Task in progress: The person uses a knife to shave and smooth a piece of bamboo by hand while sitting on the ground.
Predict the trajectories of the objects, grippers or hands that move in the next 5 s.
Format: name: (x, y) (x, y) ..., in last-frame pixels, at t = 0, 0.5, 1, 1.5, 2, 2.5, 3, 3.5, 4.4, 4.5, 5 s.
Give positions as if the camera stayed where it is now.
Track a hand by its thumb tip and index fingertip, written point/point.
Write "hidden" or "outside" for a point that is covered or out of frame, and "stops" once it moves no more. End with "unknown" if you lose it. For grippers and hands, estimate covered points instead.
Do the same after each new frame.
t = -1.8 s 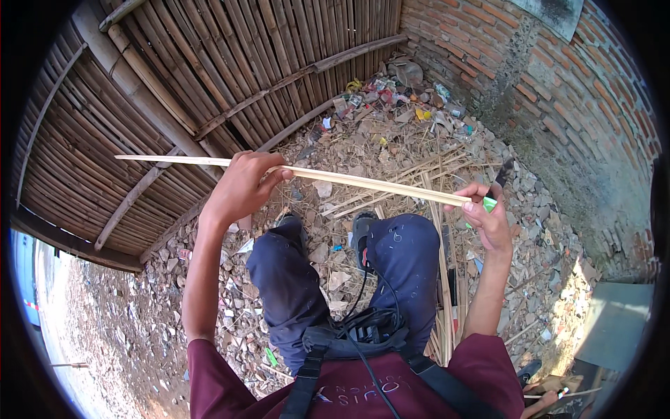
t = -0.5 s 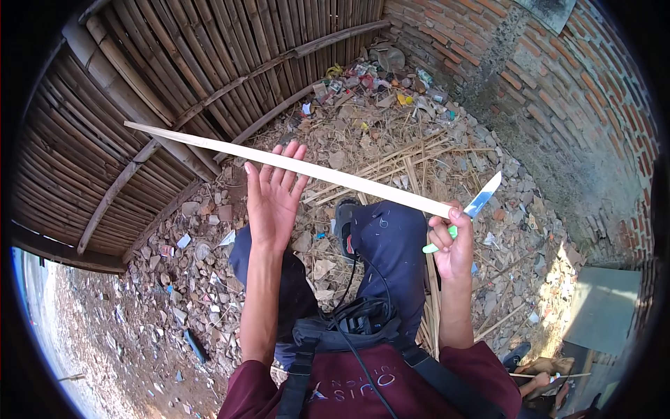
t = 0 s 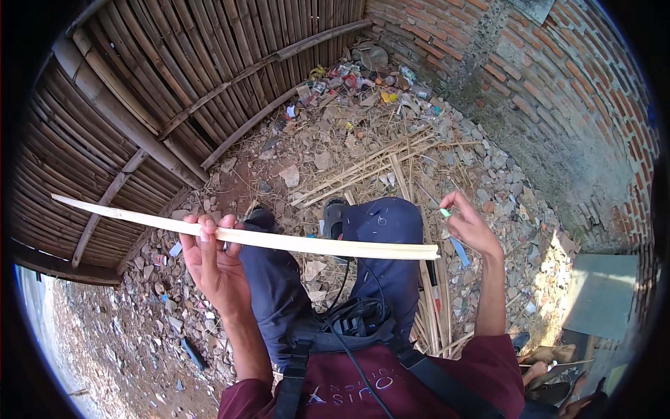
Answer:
long bamboo strip: (232, 236) (171, 265) (173, 278) (173, 285) (166, 288) (158, 304) (153, 311) (150, 303) (154, 307) stops
green-handled knife: (439, 206) (396, 183) (405, 179) (415, 175) (446, 174) (272, 268) (276, 251) (296, 234) (304, 238) (305, 239) (286, 236)
left hand: (203, 237)/(194, 213) (133, 294)/(127, 276) (132, 301)/(127, 282) (130, 304)/(124, 287) (123, 310)/(118, 291) (122, 334)/(113, 316) (120, 341)/(112, 323) (117, 338)/(109, 319) (118, 339)/(111, 320) stops
right hand: (450, 213)/(443, 199) (408, 196)/(402, 187) (387, 200)/(388, 195) (417, 199)/(416, 188) (447, 185)/(446, 173) (284, 255)/(275, 252) (289, 236)/(283, 233) (299, 230)/(294, 229) (307, 232)/(304, 230) (310, 229)/(305, 228) (298, 234)/(293, 234)

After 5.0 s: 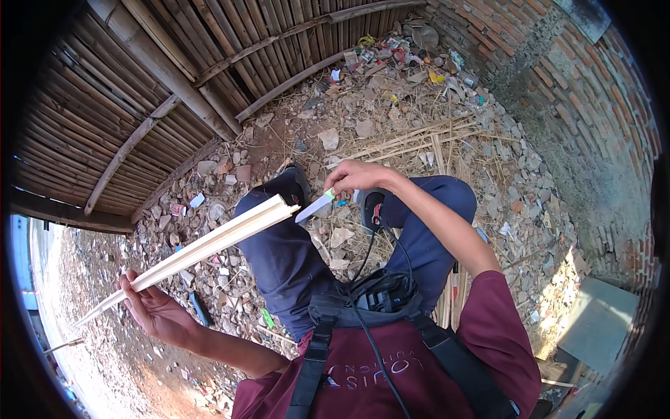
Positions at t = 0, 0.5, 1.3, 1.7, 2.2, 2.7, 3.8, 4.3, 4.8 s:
long bamboo strip: (173, 264) (172, 260) (169, 267) (136, 279) (119, 180) (360, 21) (375, 58) (355, 47) (381, 43)
green-handled knife: (327, 197) (328, 182) (302, 147) (323, 133) (422, 108) (426, 70) (382, 84) (357, 96) (377, 83)
left hand: (128, 298)/(122, 276) (126, 299)/(120, 278) (132, 296)/(121, 275) (128, 284)/(115, 267) (206, 210)/(186, 176) (352, 122)/(368, 102) (347, 113)/(352, 132) (336, 110)/(345, 129) (345, 117)/(343, 141)
right hand: (340, 197)/(334, 196) (338, 180)/(330, 180) (303, 154)/(301, 149) (333, 133)/(333, 128) (409, 132)/(383, 120) (391, 68)/(370, 58) (382, 86)/(377, 83) (365, 96)/(356, 91) (381, 85)/(375, 82)

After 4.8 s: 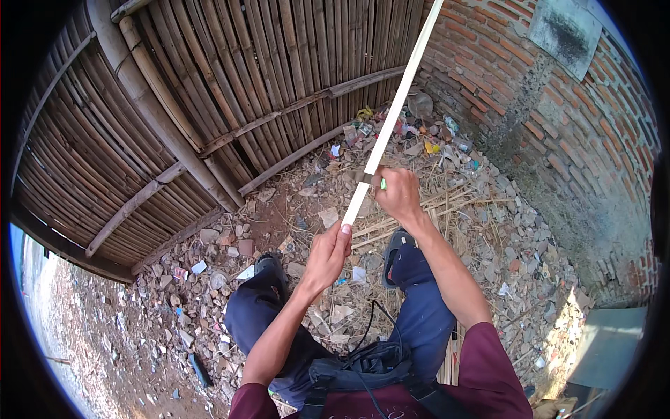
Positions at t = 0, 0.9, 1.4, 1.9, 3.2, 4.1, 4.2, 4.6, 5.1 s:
long bamboo strip: (381, 145) (374, 143) (385, 108) (411, 106) (473, 166) (349, 125) (325, 128) (315, 143) (373, 150)
green-handled knife: (377, 181) (365, 199) (366, 192) (407, 155) hidden (377, 216) (373, 195) (380, 174) (394, 175)
left hand: (346, 224)/(345, 244) (351, 225)/(351, 244) (353, 223)/(353, 236) (357, 241)/(357, 251) (354, 281)/(347, 286) (322, 254)/(324, 267) (312, 251)/(316, 265) (311, 249)/(316, 261) (341, 249)/(340, 253)
right hand: (380, 184)/(374, 180) (365, 194)/(368, 192) (356, 183)/(371, 181) (408, 137)/(406, 159) (472, 142)/(464, 144) (376, 229)/(380, 227) (363, 218)/(367, 216) (363, 175)/(357, 182) (363, 181)/(362, 177)

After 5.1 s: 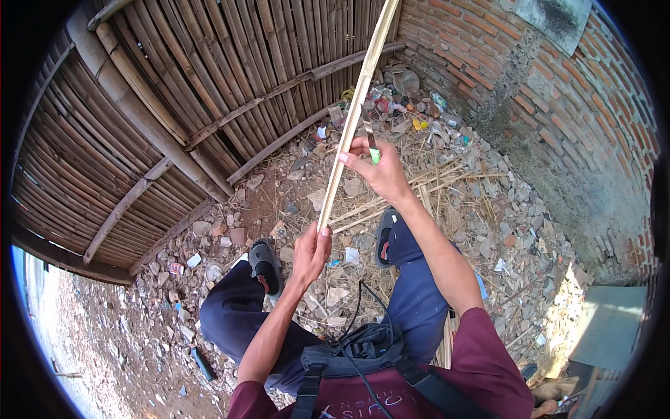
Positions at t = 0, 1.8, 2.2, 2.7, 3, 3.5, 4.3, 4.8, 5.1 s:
long bamboo strip: (351, 126) (357, 108) (357, 110) (348, 104) (353, 97) (365, 93) (370, 114) (377, 116) (384, 120)
green-handled knife: (374, 150) (351, 172) (345, 184) (341, 179) (347, 172) (359, 158) (379, 145) (377, 152) (382, 148)
left hand: (326, 230)/(326, 234) (322, 205)/(324, 196) (329, 211)/(325, 200) (329, 209)/(322, 194) (332, 208)/(323, 192) (335, 209)/(327, 192) (334, 217)/(326, 202) (338, 217)/(330, 201) (340, 219)/(333, 203)
right hand: (341, 158)/(341, 153) (356, 174)/(349, 170) (348, 181)/(342, 176) (344, 173)/(341, 163) (347, 164)/(348, 155) (365, 141)/(368, 141) (384, 135)/(384, 139) (371, 143)/(372, 147) (386, 130)/(387, 136)

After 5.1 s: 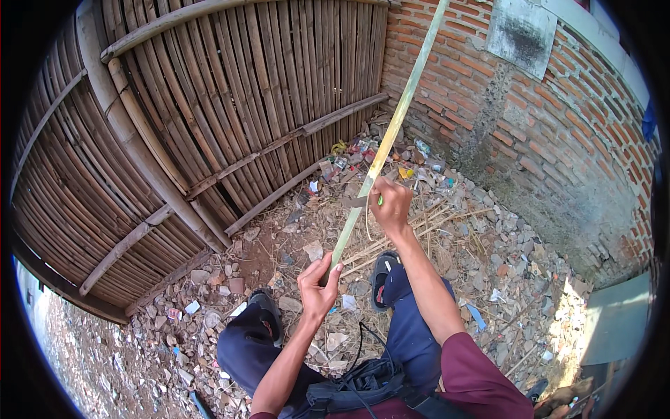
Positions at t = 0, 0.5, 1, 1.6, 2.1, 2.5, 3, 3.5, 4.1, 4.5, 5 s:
long bamboo strip: (373, 175) (389, 170) (387, 168) (383, 178) (391, 169) (380, 171) (391, 171) (382, 183) (342, 192) (330, 218) (334, 222)
green-handled knife: (373, 200) (395, 186) (393, 185) (389, 189) (398, 181) (385, 187) (401, 181) (412, 174) (370, 200) (351, 215) (355, 210)
left hand: (339, 264)/(331, 251) (347, 261)/(341, 246) (346, 257)/(339, 244) (347, 264)/(340, 250) (351, 260)/(345, 245) (340, 260)/(334, 246) (346, 264)/(341, 251) (338, 265)/(333, 251) (340, 255)/(324, 230) (323, 251)/(327, 250) (326, 260)/(321, 252)
right hand: (375, 184)/(376, 189) (400, 174)/(400, 176) (389, 186)/(387, 191) (391, 173)/(392, 176) (396, 175)/(393, 180) (371, 186)/(370, 193) (408, 166)/(406, 166) (403, 167)/(402, 169) (369, 189)/(369, 192) (350, 204)/(350, 205) (362, 196)/(361, 197)

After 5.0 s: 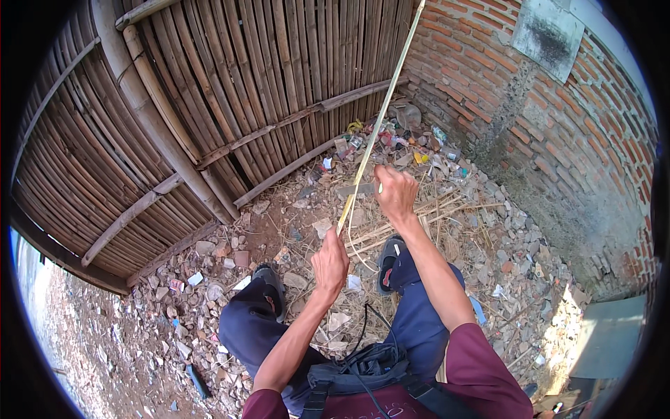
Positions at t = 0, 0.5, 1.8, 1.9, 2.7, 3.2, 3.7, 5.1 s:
long bamboo strip: (351, 199) (347, 200) (355, 190) (365, 180) (345, 199) (330, 246) (320, 230) (316, 225)
green-handled knife: (374, 189) (371, 187) (385, 170) (399, 158) (368, 168) (396, 165) (331, 218) (325, 215)
left hand: (340, 238)/(335, 229) (337, 239)/(334, 233) (344, 208)/(341, 205) (353, 194)/(351, 190) (334, 221)/(331, 219) (323, 270)/(322, 274) (318, 244)/(323, 259) (317, 237)/(309, 243)
right hand: (382, 175)/(381, 176) (381, 184)/(379, 181) (384, 174)/(385, 174) (399, 161)/(398, 159) (380, 170)/(377, 170) (394, 173)/(393, 178) (344, 217)/(340, 221) (337, 215)/(336, 219)

